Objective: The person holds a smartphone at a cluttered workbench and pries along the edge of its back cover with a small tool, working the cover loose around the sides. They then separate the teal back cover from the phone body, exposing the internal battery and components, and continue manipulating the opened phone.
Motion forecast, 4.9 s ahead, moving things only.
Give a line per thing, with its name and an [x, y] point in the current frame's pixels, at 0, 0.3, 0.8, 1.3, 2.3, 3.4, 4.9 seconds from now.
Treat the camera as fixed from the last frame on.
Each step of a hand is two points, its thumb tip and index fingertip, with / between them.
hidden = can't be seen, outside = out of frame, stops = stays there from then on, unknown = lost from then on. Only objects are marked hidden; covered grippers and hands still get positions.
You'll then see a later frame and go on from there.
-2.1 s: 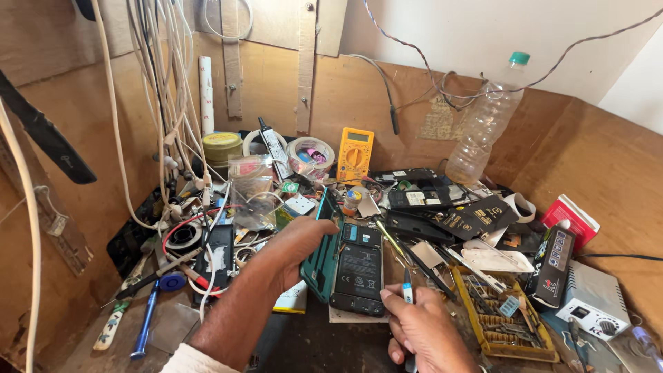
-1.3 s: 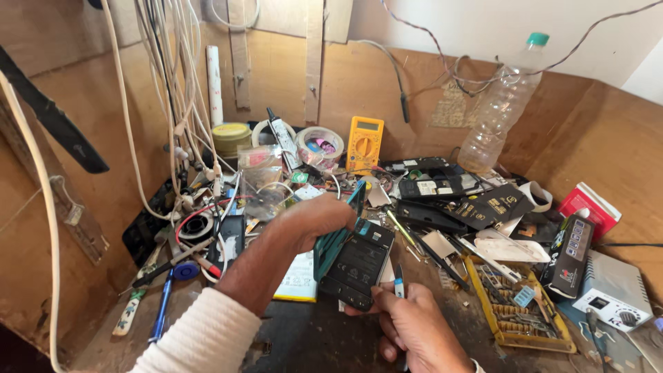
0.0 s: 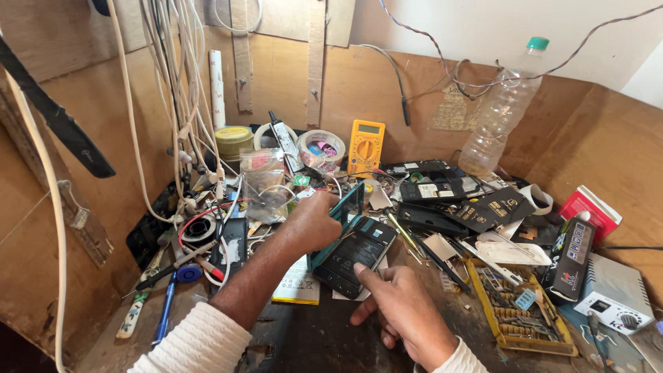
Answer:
black smartphone body with exposed battery: [355, 257] [355, 258] [356, 255] [356, 255] [347, 243] [351, 253] [351, 253]
teal phone back cover: [341, 223] [342, 223] [340, 220] [331, 216] [323, 208] [332, 221] [335, 226]
small blue and white pry tool: [395, 268] [401, 270] [411, 272] [449, 242] hidden hidden hidden
left hand: [331, 225]/[340, 217] [329, 228]/[342, 217] [325, 222]/[330, 199] [312, 235]/[313, 189] [308, 232]/[297, 186] [337, 152]/[337, 155] [318, 216]/[332, 207]
right hand: [360, 267]/[362, 292] [364, 269]/[373, 287] [394, 265]/[401, 277] [458, 241]/[457, 237] [386, 221]/[393, 218] [375, 200]/[351, 177] [369, 212]/[357, 186]

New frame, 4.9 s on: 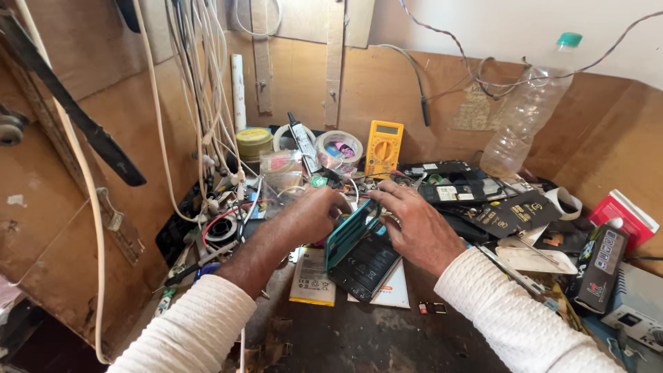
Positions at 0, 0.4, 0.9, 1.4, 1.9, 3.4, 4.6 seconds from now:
black smartphone body with exposed battery: [366, 263] [366, 263] [366, 263] [380, 240] [375, 251] [370, 253] [374, 244]
thin yellow-green screwdriver: [419, 237] [419, 237] [419, 237] [419, 237] [414, 227] [426, 234] [414, 199]
left hand: [334, 223]/[347, 214] [333, 223]/[345, 206] [321, 203]/[333, 184] [379, 272]/[391, 241] [348, 262]/[363, 221] [334, 259]/[347, 235] [363, 279]/[377, 258]
right hand: [384, 222]/[372, 195] [387, 220]/[372, 192] [402, 203]/[382, 177] [440, 237]/[444, 235] [421, 235]/[432, 230] [435, 245]/[446, 244] [400, 204]/[435, 166]

